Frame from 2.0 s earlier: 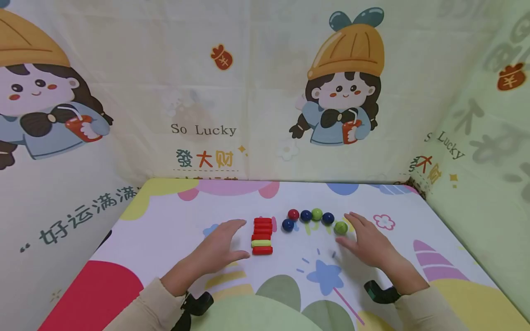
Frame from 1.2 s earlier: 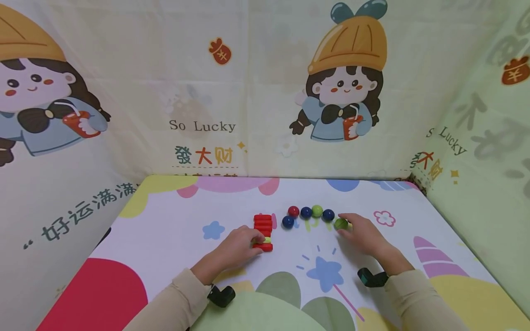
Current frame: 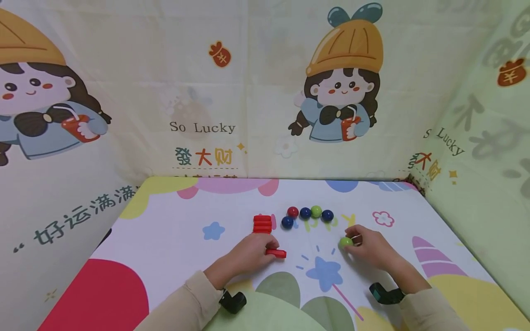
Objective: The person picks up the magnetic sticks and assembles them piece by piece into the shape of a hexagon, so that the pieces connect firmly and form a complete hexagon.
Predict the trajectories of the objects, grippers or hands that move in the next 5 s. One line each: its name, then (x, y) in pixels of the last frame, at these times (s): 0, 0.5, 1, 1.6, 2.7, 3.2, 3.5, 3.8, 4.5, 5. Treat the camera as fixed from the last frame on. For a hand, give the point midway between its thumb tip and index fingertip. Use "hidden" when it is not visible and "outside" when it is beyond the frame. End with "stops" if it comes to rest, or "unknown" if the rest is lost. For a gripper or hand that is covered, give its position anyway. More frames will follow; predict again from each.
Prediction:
red magnetic stick: (277, 253) (300, 249) (316, 251) (323, 253) (330, 248) stops
green magnetic ball: (346, 244) (344, 253) (339, 255) (338, 254) (346, 257) stops
dark blue magnetic ball: (287, 222) (287, 222) (287, 222) (287, 222) (287, 222) (287, 222) (287, 222) (288, 221) (290, 230) (297, 238)
left hand: (277, 256) (300, 252) (317, 254) (323, 255) (268, 237) (262, 238) (281, 224) (291, 222) (293, 232) (301, 241)
right hand: (346, 244) (344, 256) (340, 257) (337, 256) (342, 260) stops

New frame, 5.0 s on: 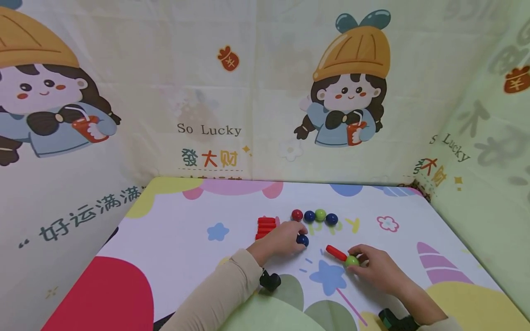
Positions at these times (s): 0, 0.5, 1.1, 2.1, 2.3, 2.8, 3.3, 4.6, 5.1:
red magnetic stick: (336, 253) (337, 253) (337, 254) (334, 254) (335, 254) (346, 258) (351, 259) stops
green magnetic ball: (352, 263) (353, 263) (353, 263) (353, 258) hidden hidden hidden (372, 279) (371, 280)
dark blue magnetic ball: (302, 241) (318, 244) hidden (319, 247) (319, 246) (331, 248) (337, 249) (342, 251) (341, 251)
left hand: (306, 244) (321, 246) unknown
right hand: (348, 265) (350, 265) (350, 266) (340, 260) (339, 261) (351, 265) (356, 266) (359, 265) (354, 263)

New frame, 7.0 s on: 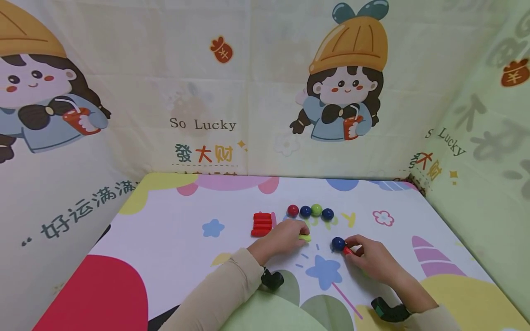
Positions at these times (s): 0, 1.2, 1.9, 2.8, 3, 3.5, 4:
red magnetic stick: (348, 251) (347, 253) (347, 253) (346, 254) (345, 255) (347, 257) (354, 265)
lime green magnetic stick: (305, 237) (320, 241) (324, 244) (325, 243) (323, 246) stops
left hand: (308, 242) (323, 244) (326, 246) (326, 245) (322, 242) (289, 230) (264, 229)

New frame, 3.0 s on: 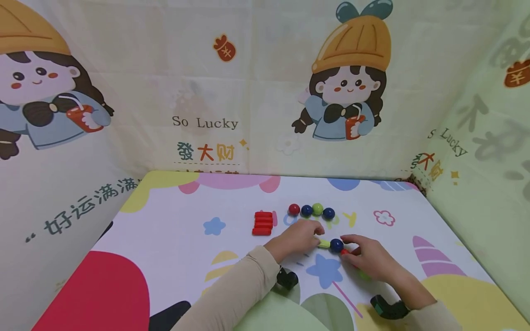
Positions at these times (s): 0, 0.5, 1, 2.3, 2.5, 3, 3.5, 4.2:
red magnetic stick: (345, 254) (347, 255) (354, 264) stops
red magnetic ball: (294, 210) (294, 210) (294, 210) (294, 210) (296, 209) (296, 210) (296, 219) (297, 228)
left hand: (322, 241) (290, 228) (265, 227) (295, 210) (298, 209) (298, 212) (300, 222) (302, 234)

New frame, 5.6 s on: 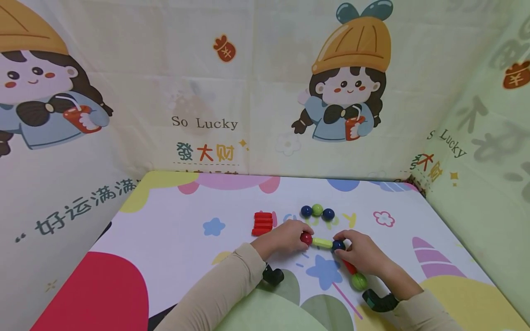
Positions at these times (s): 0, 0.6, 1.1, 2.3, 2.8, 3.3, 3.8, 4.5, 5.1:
green magnetic ball: (359, 281) (356, 283) (355, 285) (356, 286) (357, 288) (356, 288) (356, 289) (352, 293) (351, 292)
red magnetic stick: (261, 233) (261, 233) hidden (264, 232) (265, 237) (265, 236) (279, 231) (294, 231) (302, 234)
left hand: (311, 244) (312, 245) (305, 237) (263, 236) (263, 240) (264, 240) (282, 236) (296, 235) (301, 237)

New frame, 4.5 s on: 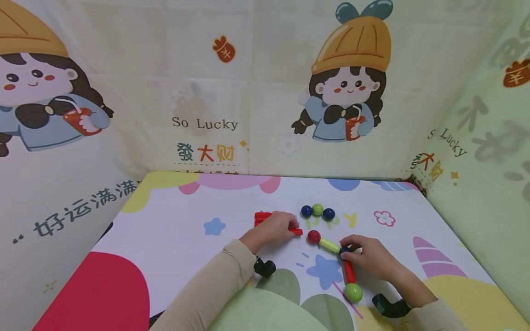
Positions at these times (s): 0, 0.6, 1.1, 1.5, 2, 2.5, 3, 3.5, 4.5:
green magnetic ball: (353, 292) (351, 292) (343, 291) (340, 289) (339, 289) (337, 288) (338, 289) (339, 290) hidden
dark blue magnetic ball: (345, 253) (344, 253) (346, 252) (347, 253) (348, 260) (350, 260) (354, 262) (356, 264) hidden
red magnetic ball: (314, 237) (314, 236) (315, 236) (317, 236) (317, 235) (322, 235) (327, 234) (329, 235) hidden
red magnetic stick: (295, 232) (302, 234) (303, 234) (304, 234) (305, 232) (307, 230) (313, 227) (314, 228) hidden
dark blue magnetic ball: (306, 211) (306, 211) (306, 211) (306, 211) (306, 211) (306, 211) (306, 211) (306, 213) (294, 220)
left hand: (297, 235) (302, 237) (304, 238) (305, 237) (305, 235) (293, 224) (295, 218) (307, 215) (296, 221)

